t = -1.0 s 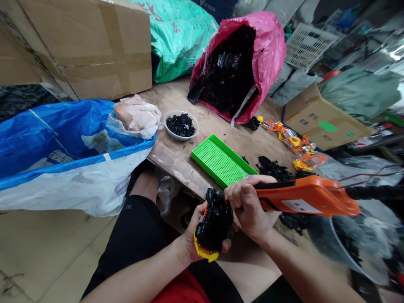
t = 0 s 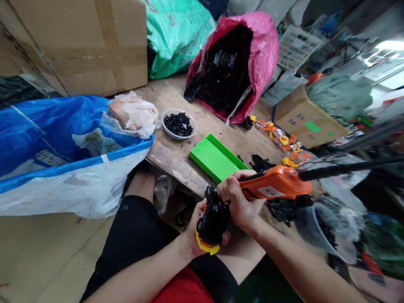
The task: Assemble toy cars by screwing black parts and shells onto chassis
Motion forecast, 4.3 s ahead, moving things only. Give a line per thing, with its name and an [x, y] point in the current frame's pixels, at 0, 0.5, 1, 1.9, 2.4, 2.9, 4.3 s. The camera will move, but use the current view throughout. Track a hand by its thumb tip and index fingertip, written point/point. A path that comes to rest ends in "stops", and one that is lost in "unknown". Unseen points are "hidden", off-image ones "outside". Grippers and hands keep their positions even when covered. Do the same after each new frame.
black and yellow toy car: [212, 221] [212, 221] [209, 222] [206, 224] [207, 224] [207, 223] [196, 223]
orange electric screwdriver: [266, 185] [334, 173] [308, 135] [319, 136] stops
left hand: [209, 198]/[225, 213] [207, 198]/[227, 208] [206, 200]/[227, 211] [203, 201]/[224, 211] [204, 201]/[225, 213] [205, 202]/[226, 213] [188, 199]/[214, 210]
right hand: [229, 177]/[235, 179] [276, 152]/[277, 153] [249, 163]/[255, 150] [242, 166]/[241, 160] [247, 167]/[247, 163] [247, 173]/[243, 169] [234, 218]/[231, 215]

